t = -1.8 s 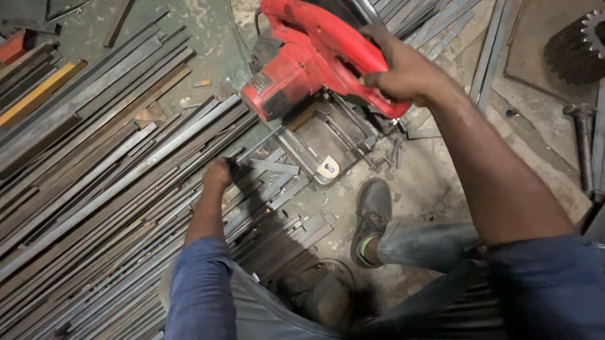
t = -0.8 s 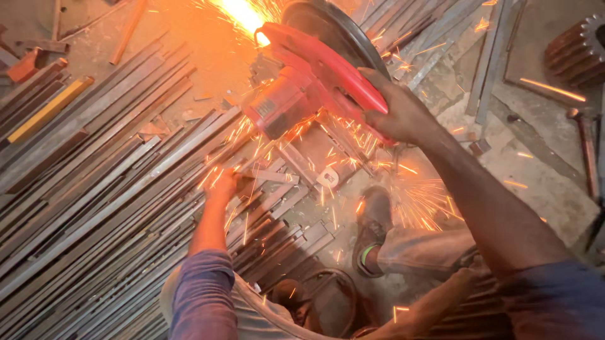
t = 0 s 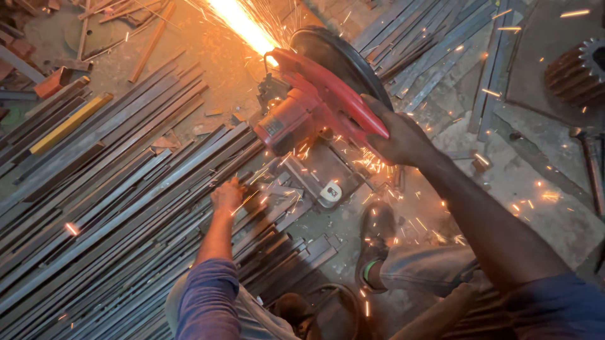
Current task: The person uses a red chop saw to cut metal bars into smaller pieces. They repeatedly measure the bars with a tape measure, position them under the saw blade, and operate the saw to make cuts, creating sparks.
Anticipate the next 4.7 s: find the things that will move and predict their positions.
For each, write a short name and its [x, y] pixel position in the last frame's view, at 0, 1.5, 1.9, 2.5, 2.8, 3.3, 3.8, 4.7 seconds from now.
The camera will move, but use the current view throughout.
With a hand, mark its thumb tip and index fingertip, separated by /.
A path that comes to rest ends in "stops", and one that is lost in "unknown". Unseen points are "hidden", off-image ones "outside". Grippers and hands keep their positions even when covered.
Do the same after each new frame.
red chop saw: [320, 102] hidden [297, 58] stops
tape measure: [331, 193] [331, 193] [331, 193] [340, 196] [326, 197] [297, 218] [291, 231] [225, 235]
thin metal rod: [268, 167] [285, 155] [288, 157] [295, 159] [302, 145] stops
left hand: [245, 187]/[236, 183] [255, 189]/[252, 179] [250, 187]/[248, 184] [254, 194]/[251, 182] [293, 207]/[289, 174] [294, 210]/[286, 188] [294, 218]/[287, 206] [229, 229]/[222, 223]

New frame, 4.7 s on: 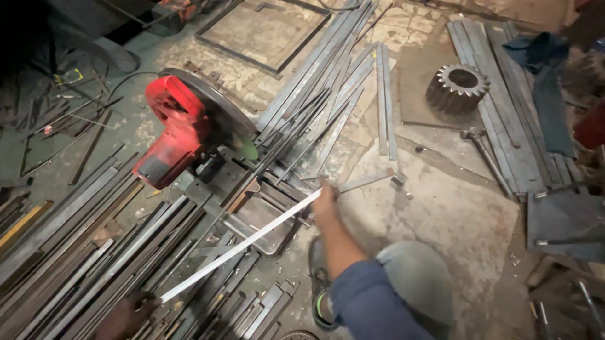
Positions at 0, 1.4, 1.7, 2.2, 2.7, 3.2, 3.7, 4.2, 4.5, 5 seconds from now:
tape measure: [149, 304] [183, 241] [185, 241] [185, 241] [182, 242] [171, 251] [156, 260] stops
small white chalk piece: [254, 227] [254, 227] [254, 227] [254, 227] [254, 227] [258, 224] [233, 219] [216, 220] stops
left hand: [161, 299]/[157, 295] [191, 242]/[181, 249] [192, 243]/[183, 246] [192, 242]/[186, 247] [182, 244]/[184, 246] [180, 251]/[176, 253] [174, 261]/[166, 262] stops
right hand: [317, 177]/[317, 173] [280, 222]/[298, 200] [281, 222]/[299, 201] [281, 222]/[298, 202] [281, 210]/[291, 195] [259, 230]/[260, 223] [231, 220]/[230, 215] [216, 221]/[215, 220] stops

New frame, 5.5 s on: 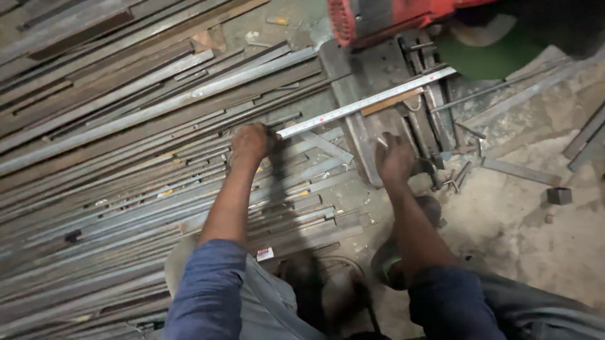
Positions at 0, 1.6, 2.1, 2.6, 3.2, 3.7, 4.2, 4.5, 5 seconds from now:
red chop saw: [421, 13] outside outside outside outside outside outside outside outside
tape measure: [270, 138] [295, 162] stops
thin metal rod: [361, 108] [346, 98] [347, 98] [350, 108] [410, 160] [306, 120] [324, 112] [320, 106] [310, 105]
small white chalk piece: [382, 143] [376, 130] stops
left hand: [279, 135]/[264, 133] [292, 152]/[281, 135] [278, 133]/[280, 121] [304, 131]/[290, 131] [356, 197]/[356, 192] [310, 143]/[315, 119] [280, 120]/[274, 115] [284, 115]/[282, 113] [287, 114]/[285, 108]
right hand: [380, 145]/[384, 134] outside outside unknown

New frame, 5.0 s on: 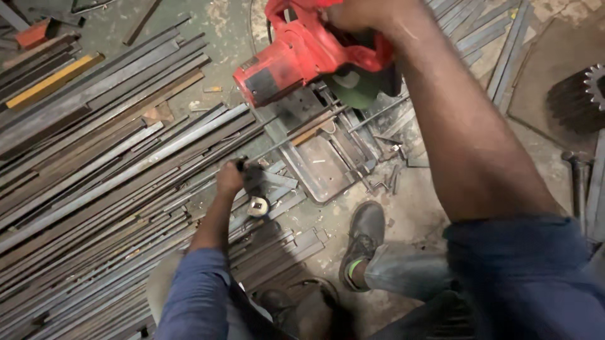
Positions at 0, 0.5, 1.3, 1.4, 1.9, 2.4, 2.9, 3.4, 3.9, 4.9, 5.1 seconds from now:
red chop saw: [307, 52] [319, 76] [327, 87] [327, 87] [329, 89] [332, 89] [329, 90] [332, 90] [334, 88] stops
right hand: [330, 22]/[318, 20] [364, 97]/[361, 66] [373, 115]/[383, 68] [374, 116]/[384, 66] [369, 115]/[376, 72] [370, 118]/[368, 87] [370, 123]/[373, 84] [370, 127]/[375, 80] [373, 128]/[377, 81] [375, 132]/[378, 85] [374, 135]/[380, 89]

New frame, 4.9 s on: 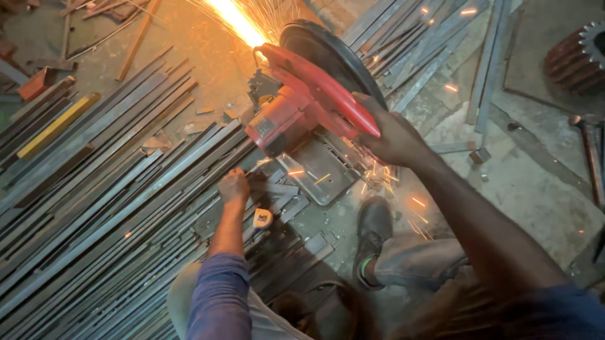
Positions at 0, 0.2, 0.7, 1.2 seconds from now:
red chop saw: [315, 99] [315, 102] [322, 71] [309, 56]
left hand: [241, 176]/[240, 174] [245, 178]/[240, 174] [243, 180]/[227, 171] [273, 187]/[279, 169]
right hand: [360, 142]/[357, 94] [360, 144]/[359, 97] [375, 63]/[373, 26] [315, 200]/[316, 195]

